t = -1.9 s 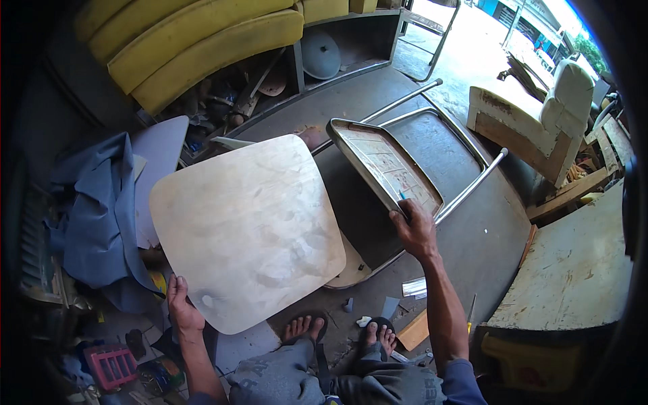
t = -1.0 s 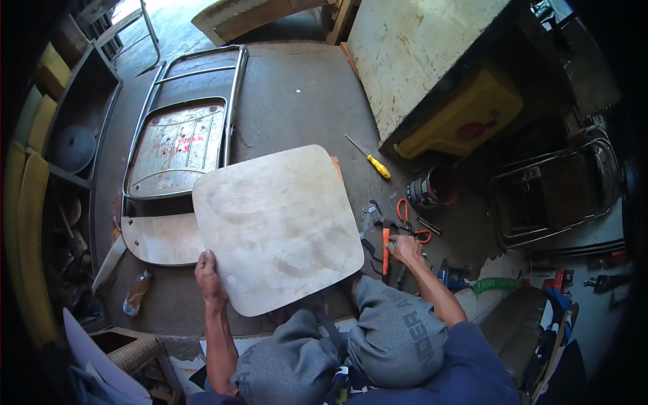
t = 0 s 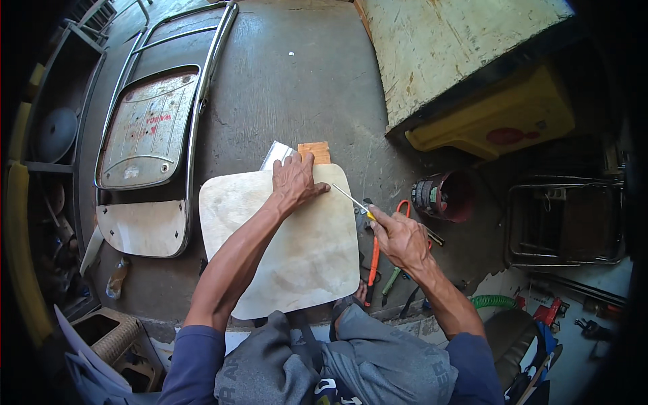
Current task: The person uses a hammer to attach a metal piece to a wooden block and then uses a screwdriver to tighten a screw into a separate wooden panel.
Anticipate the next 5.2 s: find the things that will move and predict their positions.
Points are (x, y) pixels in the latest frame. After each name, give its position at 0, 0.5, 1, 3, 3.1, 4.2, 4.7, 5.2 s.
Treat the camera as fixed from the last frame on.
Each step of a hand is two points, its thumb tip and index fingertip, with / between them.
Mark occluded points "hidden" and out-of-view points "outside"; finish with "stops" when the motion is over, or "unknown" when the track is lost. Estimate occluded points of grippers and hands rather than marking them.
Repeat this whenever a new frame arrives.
rounded square plywood panel: (280, 240) (280, 243) (278, 240) (315, 227) (310, 227) (355, 234) (357, 234) (350, 235)
yellow-handled screwdriver: (369, 214) (357, 206) (349, 182) (423, 243) (410, 244) (343, 209) (338, 186) (326, 181)
left hand: (327, 189)/(310, 164) (325, 189)/(309, 167) (325, 188)/(309, 166) (264, 178)/(245, 168) (249, 187)/(232, 182) (315, 195)/(309, 195) stops
right hand: (376, 226)/(375, 208) (372, 217)/(369, 203) (370, 185)/(365, 183) (417, 258)/(423, 246) (405, 261)/(411, 248) (355, 215)/(354, 202) (350, 203)/(351, 191) (351, 204)/(342, 188)

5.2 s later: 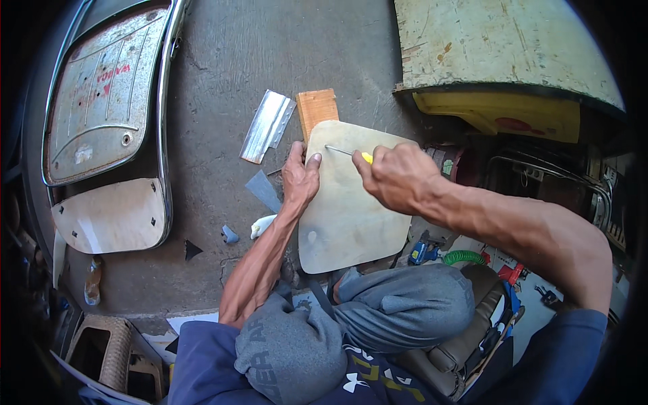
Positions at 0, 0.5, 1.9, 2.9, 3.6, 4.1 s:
rounded square plywood panel: (354, 197) (360, 198) (362, 152) (320, 66) (293, 106) (293, 105)
yellow-handled screwdriver: (364, 156) (366, 150) (364, 239) (364, 168) (346, 215) (344, 212)
left hand: (317, 155)/(310, 153) (327, 156)/(321, 154) (307, 204)/(300, 189) (280, 172)/(269, 158) (290, 186)/(280, 187) (294, 185)/(283, 183)
right hand: (374, 174)/(361, 153) (376, 165)/(380, 155) (375, 252)/(371, 232) (347, 181)/(357, 178) (356, 226)/(350, 209) (354, 224)/(349, 206)

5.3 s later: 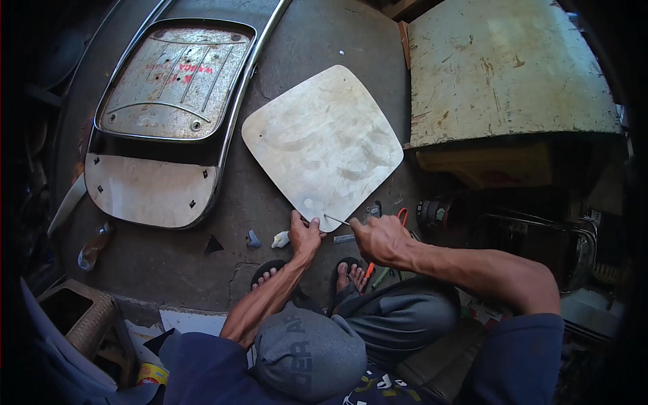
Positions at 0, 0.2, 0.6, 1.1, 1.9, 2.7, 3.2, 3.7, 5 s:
rounded square plywood panel: (323, 147) (322, 148) (325, 146) (352, 143) (307, 132) (324, 142) (325, 141) (333, 141) (332, 143)
yellow-handled screwdriver: (351, 225) (354, 223) (353, 226) (340, 244) (364, 219) (358, 235) (358, 225) (351, 216) (341, 207)
left hand: (315, 216)/(308, 213) (316, 220)/(308, 215) (322, 219)/(315, 213) (294, 199)/(288, 192) (281, 180)/(272, 180) (324, 213)/(319, 204) (323, 212)/(318, 205) (312, 207)/(309, 208) (316, 211)/(312, 214)
right hand: (361, 235)/(361, 223) (368, 234)/(372, 228) (360, 236)/(364, 230) (359, 263)/(355, 247) (373, 231)/(372, 222) (369, 248)/(368, 235) (369, 241)/(366, 221) (358, 232)/(352, 212) (353, 222)/(359, 211)

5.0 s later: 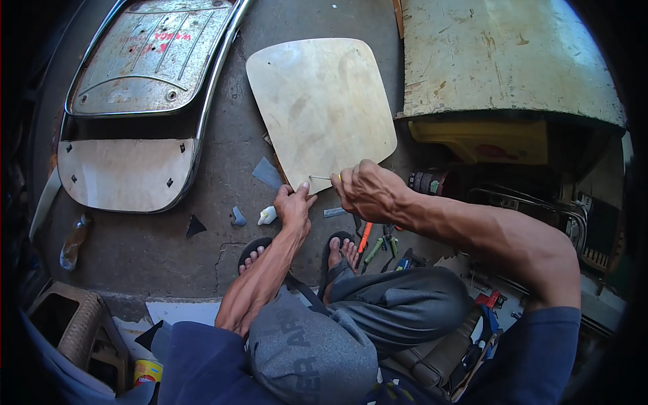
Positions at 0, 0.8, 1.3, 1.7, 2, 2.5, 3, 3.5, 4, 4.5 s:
rounded square plywood panel: (321, 110) (319, 112) (320, 108) (324, 104) (325, 91) (342, 75) (309, 88) stops
yellow-handled screwdriver: (332, 178) (358, 202) (382, 208) (392, 222) (381, 203) (426, 221) (423, 245) (430, 267) (430, 267) hidden
orange-handled scissors: (403, 207) (403, 207) (403, 207) (403, 207) (403, 207) (403, 207) (403, 207) (395, 211) (435, 212) (364, 239)
small metal strip: (334, 212) (334, 212) (334, 212) (334, 212) (334, 212) (334, 212) (334, 212) (327, 217) (339, 213) (318, 198)
left hand: (305, 183)/(301, 187) (303, 181)/(299, 182) (302, 177)/(297, 173) (302, 175)/(299, 169) (301, 163)/(298, 158) (292, 136)/(291, 134) (290, 158)/(284, 164) (327, 218)/(325, 209) (344, 219)/(334, 214) (320, 202)/(315, 199)
right hand: (348, 195)/(353, 182) (348, 200)/(359, 191) (358, 178)/(361, 188) (357, 186)/(365, 202) (340, 180)/(354, 176) (351, 183)/(350, 204) (393, 245)/(391, 235) (395, 226)/(394, 223) (407, 224)/(407, 212) (345, 250)/(354, 244)

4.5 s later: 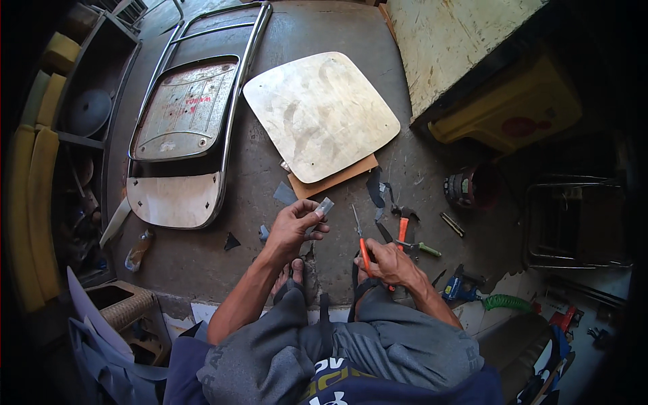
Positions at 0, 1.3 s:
right hand: (359, 260)/(372, 254) (346, 262)/(357, 250)

